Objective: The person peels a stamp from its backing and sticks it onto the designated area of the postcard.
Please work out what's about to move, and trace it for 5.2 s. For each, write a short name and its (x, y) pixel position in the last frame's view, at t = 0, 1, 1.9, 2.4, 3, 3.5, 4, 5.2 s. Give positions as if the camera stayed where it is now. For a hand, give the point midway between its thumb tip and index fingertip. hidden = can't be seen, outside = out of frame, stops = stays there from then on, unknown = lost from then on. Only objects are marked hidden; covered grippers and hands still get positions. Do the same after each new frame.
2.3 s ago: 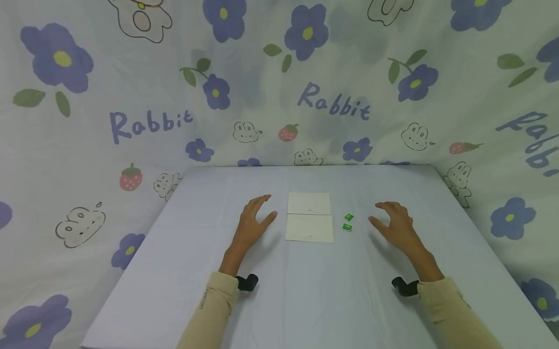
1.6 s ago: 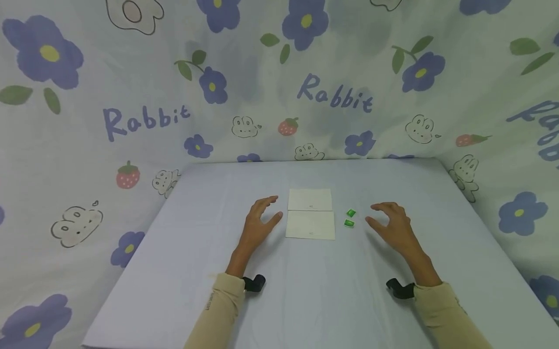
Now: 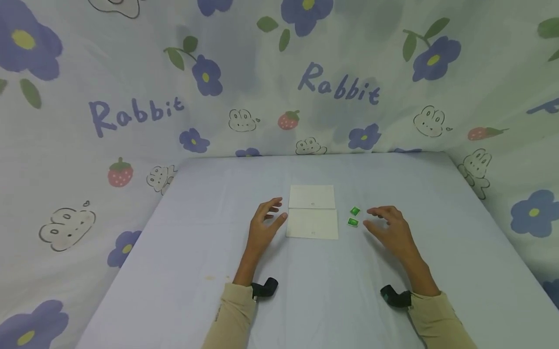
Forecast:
left hand: (274, 207) (281, 209) (286, 212) (287, 214) (288, 214) (291, 215) (296, 217) (305, 223)
right hand: (358, 219) (354, 224) (350, 225) (348, 226) (349, 225) (350, 223) (348, 224) (342, 228)

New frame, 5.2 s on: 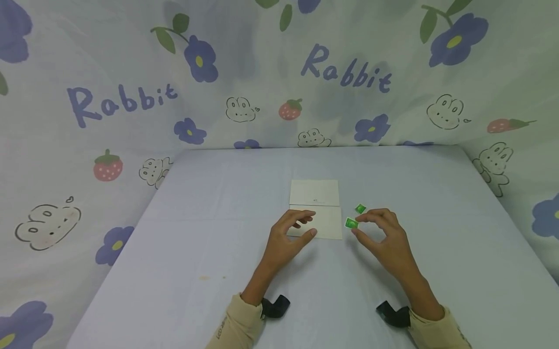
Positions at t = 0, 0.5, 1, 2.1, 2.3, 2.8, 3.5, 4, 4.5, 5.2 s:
green postage stamp: (351, 223) (350, 225) (348, 227) (342, 232) (341, 232) (338, 235) (337, 241) (334, 236) stops
left hand: (307, 224) (310, 225) (313, 228) (320, 233) (321, 234) (323, 237) (323, 242) (320, 238) stops
right hand: (348, 230) (346, 230) (343, 232) (337, 238) stops

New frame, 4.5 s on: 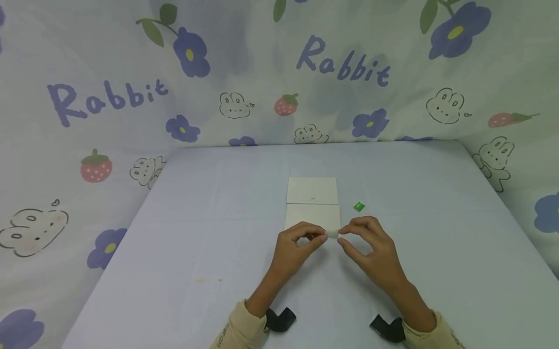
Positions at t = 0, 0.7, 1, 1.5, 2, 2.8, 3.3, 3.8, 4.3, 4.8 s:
translucent stamp backing: hidden hidden (338, 236) (340, 245) (339, 254) (339, 248) stops
left hand: (317, 237) (319, 238) (313, 232) (311, 229) (310, 230) (313, 235) (316, 238) (320, 239) (286, 211) (280, 199)
right hand: (332, 242) (333, 241) (339, 239) (338, 248) (338, 253) (330, 237) (325, 238) (327, 238) (332, 235) (332, 234)

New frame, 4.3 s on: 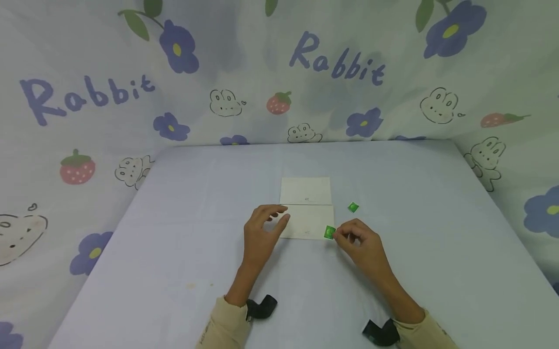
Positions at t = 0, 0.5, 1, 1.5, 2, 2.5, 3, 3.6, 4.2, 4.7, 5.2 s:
green postage stamp: (329, 232) (331, 231) (330, 231) (331, 230) (334, 228) (339, 213) (339, 201) (336, 193) (332, 187) (329, 182) (325, 179)
left hand: (280, 214) (273, 201) (272, 197) (273, 193) (275, 193) stops
right hand: (326, 238) (326, 237) (326, 236) (327, 236) (330, 234) (336, 217) (336, 204) (333, 196) (330, 189) (327, 184) (323, 181)

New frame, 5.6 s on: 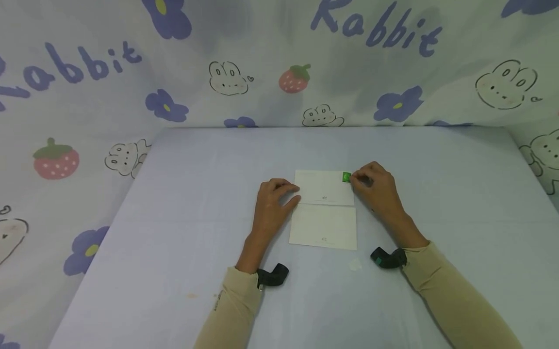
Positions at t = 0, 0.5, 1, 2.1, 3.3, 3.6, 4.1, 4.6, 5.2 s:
left hand: (290, 194) (290, 195) (290, 194) (290, 194) (289, 194) (289, 194) (290, 196) (290, 206) (290, 214)
right hand: (344, 178) (345, 177) (340, 177) (338, 182) (350, 179) (356, 184) (367, 196) (371, 204) (372, 205)

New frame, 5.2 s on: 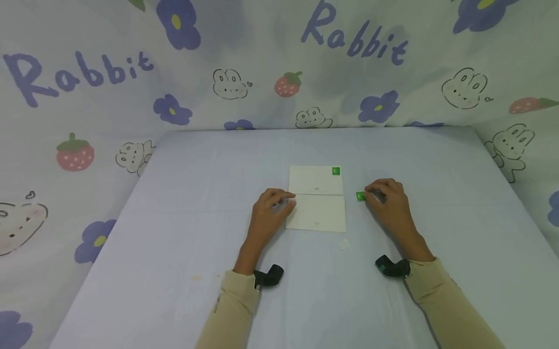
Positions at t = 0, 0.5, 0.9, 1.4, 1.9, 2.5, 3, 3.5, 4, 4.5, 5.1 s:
green postage stamp: (361, 196) (359, 198) (363, 199) (359, 208) (342, 222) (332, 224) (334, 226) (335, 228) (331, 221) (331, 219) (332, 227)
left hand: (286, 201) (286, 202) (286, 203) (296, 210) (320, 221) (321, 224) (323, 226) (324, 227) (318, 218) (315, 218) (321, 222)
right hand: (358, 194) (355, 195) (359, 195) (355, 204) (338, 221) (334, 225) (331, 230) (335, 228) (350, 218) (356, 214) (330, 229)

